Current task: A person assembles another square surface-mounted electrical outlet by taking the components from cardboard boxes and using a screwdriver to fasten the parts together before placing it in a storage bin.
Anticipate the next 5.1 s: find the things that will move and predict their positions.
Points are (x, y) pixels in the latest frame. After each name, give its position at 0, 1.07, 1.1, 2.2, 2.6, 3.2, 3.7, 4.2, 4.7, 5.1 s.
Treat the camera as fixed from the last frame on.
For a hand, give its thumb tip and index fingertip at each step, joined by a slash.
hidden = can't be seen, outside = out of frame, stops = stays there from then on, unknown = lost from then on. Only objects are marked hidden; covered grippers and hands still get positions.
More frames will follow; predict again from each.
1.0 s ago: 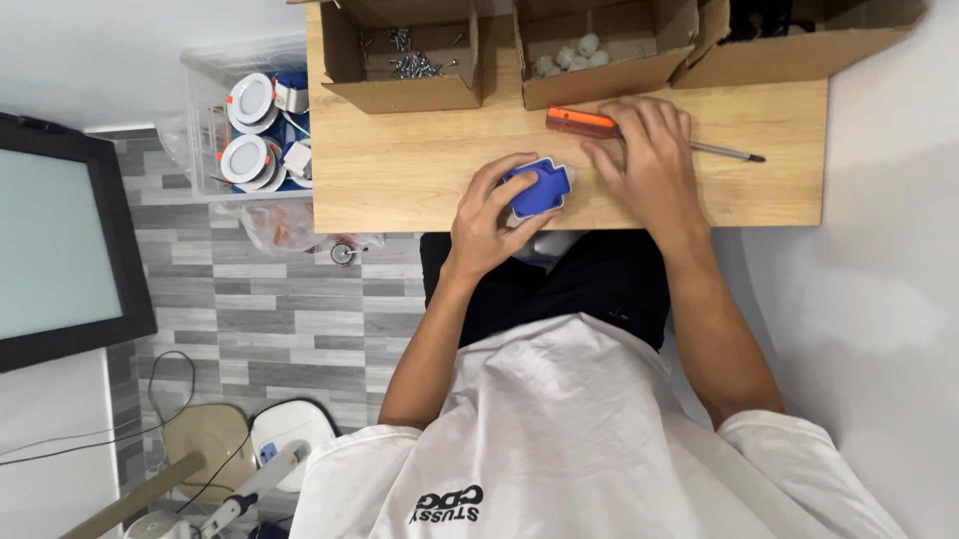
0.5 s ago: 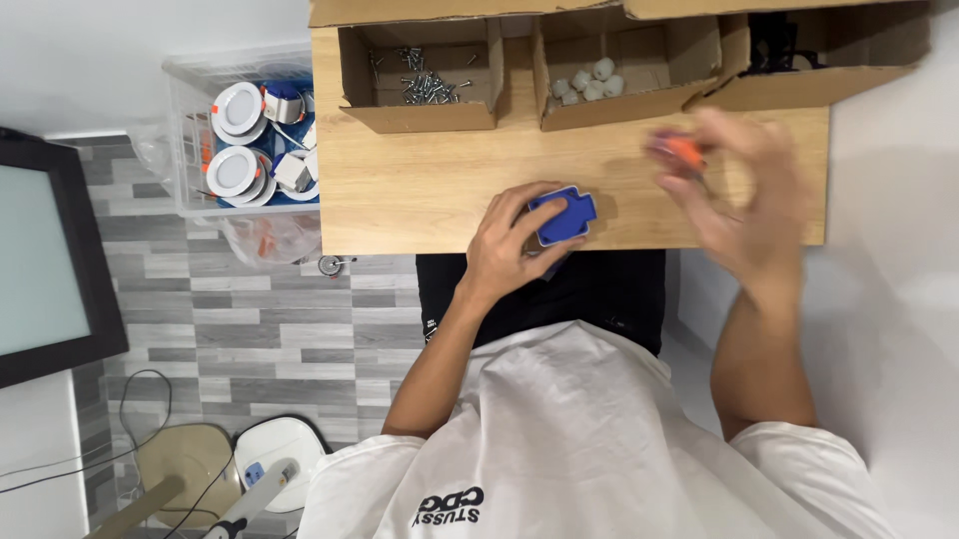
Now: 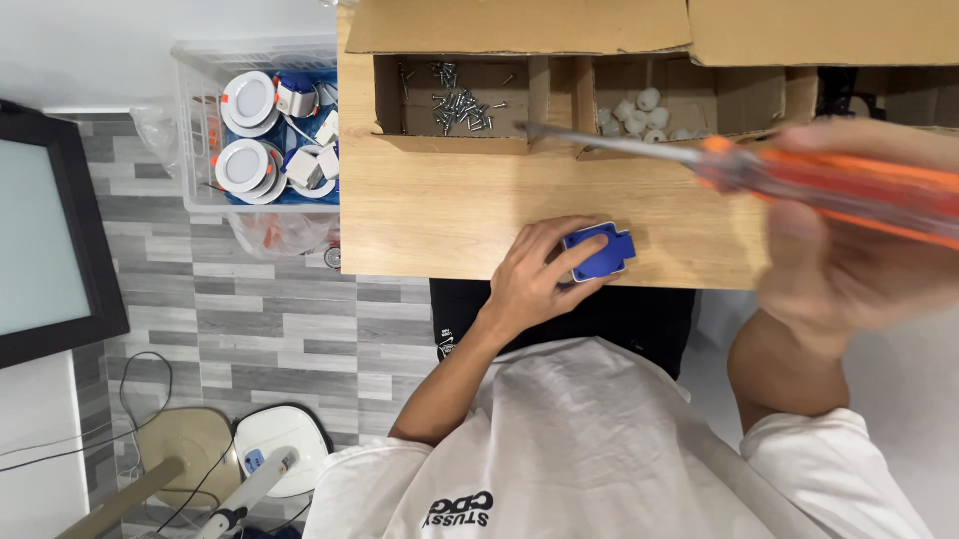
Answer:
orange-handled screwdriver: (757, 169) (706, 158) (717, 168) (744, 273) (749, 281) (754, 291) (811, 301) (859, 234) (782, 217) (748, 207)
small metal screw: hidden hidden hidden (533, 250) (545, 258) (550, 264) (590, 292) (636, 247) (655, 251) (653, 249)
left hand: (617, 272)/(604, 240) (616, 292)/(600, 236) (606, 289)/(587, 236) (541, 248)/(543, 242) (548, 262)/(547, 254) (550, 268)/(546, 262) (592, 296)/(588, 293) (633, 288)/(607, 239) stops
right hand: (771, 218)/(743, 185) (759, 173)/(835, 172) (774, 182)/(849, 183) (825, 289)/(884, 271) (828, 296)/(877, 288) (831, 313)/(895, 302) (927, 322)/(923, 289) outside (847, 214)/outside (778, 201)/(888, 128)

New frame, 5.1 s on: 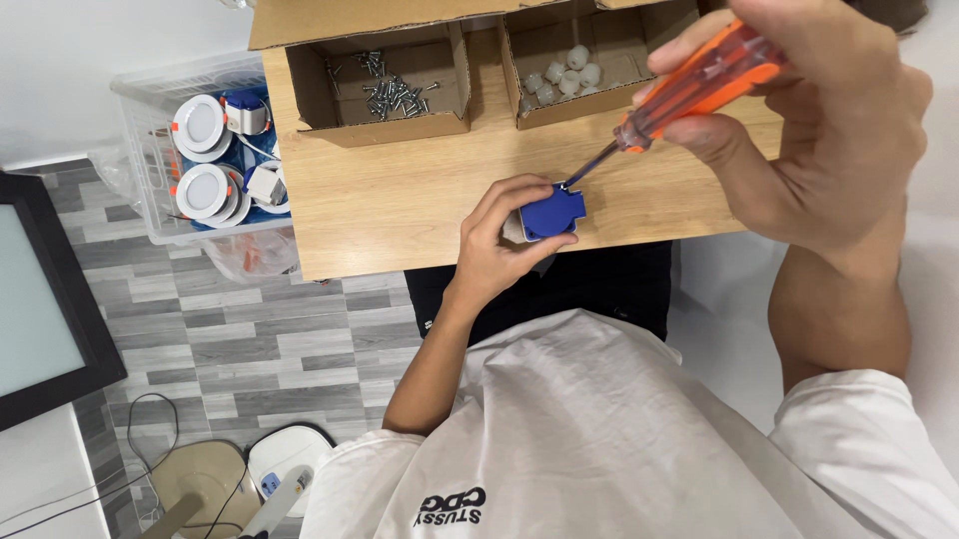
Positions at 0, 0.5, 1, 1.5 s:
orange-handled screwdriver: (644, 126) (644, 125) (635, 131) (636, 156)
right hand: (677, 115)/(752, 9) (572, 171)/(649, 21) (631, 147)/(638, 33) (598, 194)/(622, 78)

